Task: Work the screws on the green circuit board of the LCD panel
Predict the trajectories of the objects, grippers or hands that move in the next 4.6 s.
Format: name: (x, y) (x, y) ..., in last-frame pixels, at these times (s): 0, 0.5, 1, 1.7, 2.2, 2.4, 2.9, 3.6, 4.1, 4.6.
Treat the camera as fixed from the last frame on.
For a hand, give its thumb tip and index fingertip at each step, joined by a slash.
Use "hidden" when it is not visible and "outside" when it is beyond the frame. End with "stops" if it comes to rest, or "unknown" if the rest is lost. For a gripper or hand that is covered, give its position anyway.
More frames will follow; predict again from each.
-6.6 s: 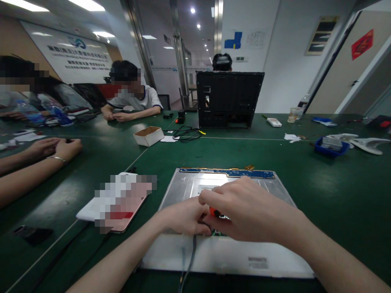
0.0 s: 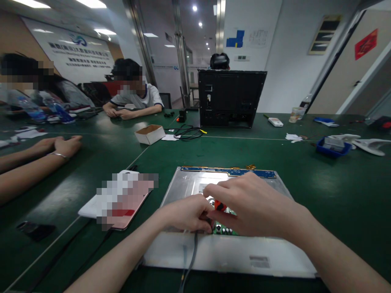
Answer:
orange and black screwdriver: (219, 207) (233, 191) (283, 167) (312, 154) (297, 156) (291, 161) (291, 163) (289, 171) stops
left hand: (208, 233)/(211, 231) (208, 227)/(210, 227) (213, 193)/(208, 192) (225, 197)/(225, 200) (244, 197)/(247, 199) (243, 198)/(248, 200) (243, 195)/(248, 200) (242, 202)/(246, 205) stops
right hand: (214, 212)/(216, 207) (226, 197)/(226, 190) (271, 169)/(273, 158) (297, 157)/(301, 147) (284, 161)/(288, 151) (278, 166)/(281, 153) (278, 167)/(281, 155) (280, 176)/(277, 162) (279, 176)/(276, 162) (276, 177)/(272, 163)

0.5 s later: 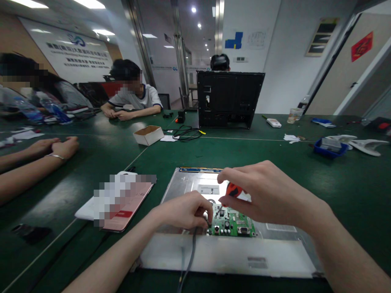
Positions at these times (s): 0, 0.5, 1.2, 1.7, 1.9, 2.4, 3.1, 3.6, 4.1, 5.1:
orange and black screwdriver: (231, 192) (280, 168) (308, 155) (293, 158) (288, 162) (288, 164) (286, 172) (285, 172) (283, 173) (255, 179)
left hand: (207, 228)/(208, 228) (212, 194)/(207, 193) (223, 198)/(223, 201) (242, 198)/(245, 200) (241, 199)/(246, 201) (242, 196)/(246, 201) (240, 203)/(244, 206) stops
right hand: (224, 199)/(223, 191) (268, 171)/(270, 160) (293, 159)/(298, 148) (281, 163)/(285, 152) (275, 167)/(278, 155) (275, 169)/(278, 157) (277, 177)/(274, 164) (276, 178)/(273, 164) (274, 178)/(270, 164) (249, 184)/(249, 179)

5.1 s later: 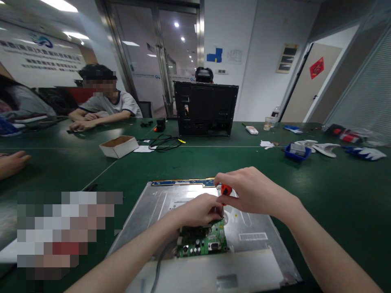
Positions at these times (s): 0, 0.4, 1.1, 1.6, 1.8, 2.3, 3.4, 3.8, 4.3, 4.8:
right hand: (220, 197)/(220, 192) (222, 197)/(221, 194) (225, 200)/(227, 202) (224, 201)/(225, 197) (227, 198)/(223, 197) (231, 200)/(227, 198) (226, 202)/(219, 194) (231, 200)/(219, 195) (227, 199)/(221, 191) (227, 195)/(222, 189)

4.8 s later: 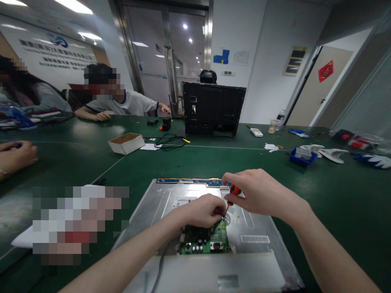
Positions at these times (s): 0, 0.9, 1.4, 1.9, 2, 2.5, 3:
right hand: (231, 196)/(226, 189) (235, 202)/(224, 198) (231, 202)/(226, 197) (227, 197)/(224, 192) (226, 199)/(224, 193) (234, 201)/(223, 196) (234, 200)/(227, 198)

